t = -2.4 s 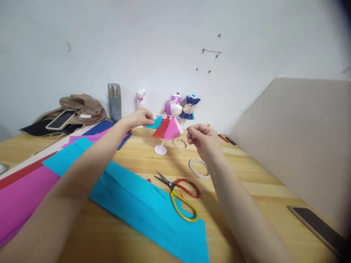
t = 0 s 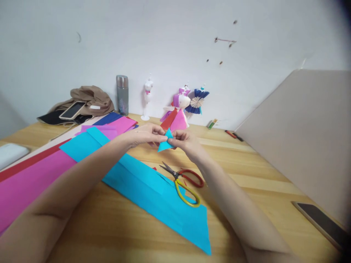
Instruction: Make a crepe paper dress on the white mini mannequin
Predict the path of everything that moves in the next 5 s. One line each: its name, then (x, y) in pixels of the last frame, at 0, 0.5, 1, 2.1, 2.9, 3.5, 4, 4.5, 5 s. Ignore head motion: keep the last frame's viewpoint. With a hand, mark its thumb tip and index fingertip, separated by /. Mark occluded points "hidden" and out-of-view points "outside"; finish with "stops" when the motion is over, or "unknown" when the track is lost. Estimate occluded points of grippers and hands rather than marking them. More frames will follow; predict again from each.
small folded turquoise paper triangle: (166, 142) (170, 135) (198, 119) (183, 125) (183, 122) (183, 122) (183, 122) (199, 117) (169, 135)
left hand: (170, 141)/(166, 141) (173, 127)/(164, 130) (176, 108)/(170, 104) (179, 97)/(172, 100) (180, 102)/(174, 102) (180, 107)/(177, 101) (181, 109)/(179, 101) (183, 91)/(175, 90) (185, 127)/(175, 133)
right hand: (166, 140)/(169, 140) (169, 136)/(170, 136) (200, 119)/(203, 121) (187, 121)/(191, 124) (188, 118)/(189, 120) (188, 118)/(188, 121) (187, 119)/(189, 121) (205, 111)/(208, 115) (182, 154)/(184, 156)

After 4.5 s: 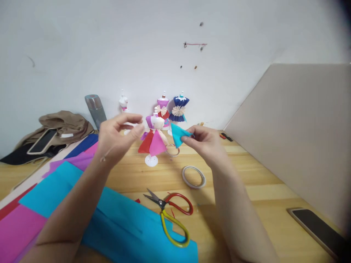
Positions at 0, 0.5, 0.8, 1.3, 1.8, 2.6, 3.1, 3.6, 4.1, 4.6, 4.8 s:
small folded turquoise paper triangle: (178, 134) (143, 174) (144, 191) (138, 192) (142, 194) (148, 210) (148, 209) (147, 199) (152, 212) stops
scissors with red and yellow handles: (166, 208) (166, 208) (165, 203) (169, 187) (183, 194) (177, 205) (177, 205) (185, 194) (184, 186) (183, 193) (165, 193)
large turquoise crepe paper sheet: (112, 218) (112, 218) (112, 218) (112, 218) (112, 218) (112, 218) (112, 218) (112, 218) (112, 218) (122, 234) (121, 231)
left hand: (146, 125)/(142, 119) (155, 165)/(148, 168) (151, 180)/(140, 187) (148, 186)/(141, 189) (148, 185)/(144, 190) (156, 199)/(153, 202) (155, 200)/(153, 203) (153, 194)/(150, 197) (120, 230)/(118, 225) (121, 227)/(120, 227) (121, 222)/(119, 225)
right hand: (178, 138)/(183, 140) (164, 183)/(166, 184) (175, 202)/(170, 198) (173, 186)/(167, 182) (171, 202)/(176, 192) (164, 215)/(170, 200) (165, 215)/(168, 197) (180, 198)/(178, 181) (182, 191)/(179, 177) (175, 199)/(171, 180) (161, 204)/(152, 182)

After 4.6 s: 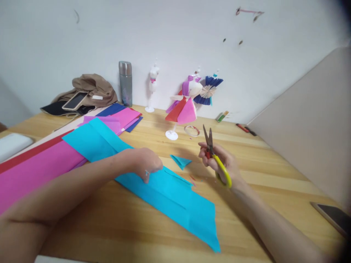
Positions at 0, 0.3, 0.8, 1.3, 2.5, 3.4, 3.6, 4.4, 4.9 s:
scissors with red and yellow handles: (213, 154) (205, 141) (205, 159) (205, 140) (200, 164) (183, 163) stops
large turquoise crepe paper sheet: (144, 183) (144, 180) (143, 171) (144, 173) (146, 170) (145, 173) stops
left hand: (145, 176)/(148, 172) (147, 170)/(147, 169) (150, 137)/(149, 136) (165, 147)/(174, 143) (162, 131)/(156, 133) (160, 132)/(156, 134) (160, 132)/(156, 134) (159, 133)/(157, 134) (159, 135)/(156, 135)
right hand: (205, 157)/(198, 145) (203, 146)/(185, 136) (195, 164)/(183, 154) (189, 147)/(193, 139) (191, 169)/(183, 159) (173, 166)/(178, 160) (174, 168)/(178, 163) (174, 165)/(181, 168) (174, 166)/(182, 166)

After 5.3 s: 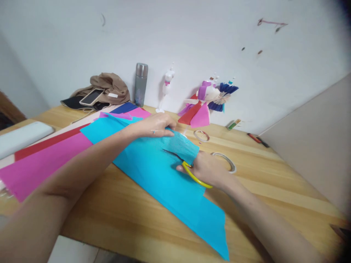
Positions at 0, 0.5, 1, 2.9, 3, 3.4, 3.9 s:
scissors with red and yellow handles: (186, 164) (182, 165) (180, 164) (185, 161) (185, 161) (182, 160) (179, 155)
left hand: (175, 136)/(171, 135) (177, 137)/(173, 133) (175, 137)/(173, 135) (163, 130)/(161, 130) (164, 130)/(161, 129) (164, 131)/(161, 131) (165, 132)/(161, 132)
right hand: (176, 164)/(179, 158) (174, 164)/(172, 149) (172, 163)/(170, 146) (175, 162)/(174, 150) (175, 163)/(173, 149) (173, 160)/(174, 155) (171, 155)/(172, 150)

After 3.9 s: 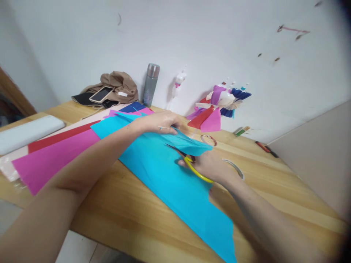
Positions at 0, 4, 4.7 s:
scissors with red and yellow handles: (188, 159) (194, 132) (196, 132)
left hand: (175, 134)/(171, 134) (177, 136)/(177, 139) (176, 136)/(172, 140)
right hand: (180, 158)/(180, 152) (202, 137)/(203, 130) (200, 134)/(201, 130)

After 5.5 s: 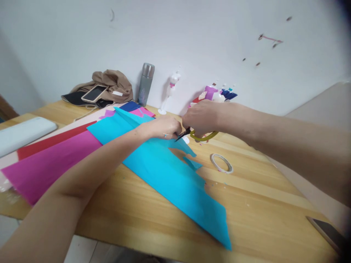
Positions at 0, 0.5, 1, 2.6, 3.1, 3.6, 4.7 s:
scissors with red and yellow handles: (191, 132) (189, 134) (188, 136) hidden (192, 141) (212, 152) (225, 175)
large turquoise crepe paper sheet: (159, 167) (159, 167) (160, 167) (159, 166) (159, 170) (160, 174) (160, 174)
turquoise crepe paper square: hidden hidden hidden hidden (177, 152) (186, 148) (203, 132)
right hand: (184, 134)/(193, 130) (193, 138)/(193, 137) (195, 136)/(191, 135) unknown

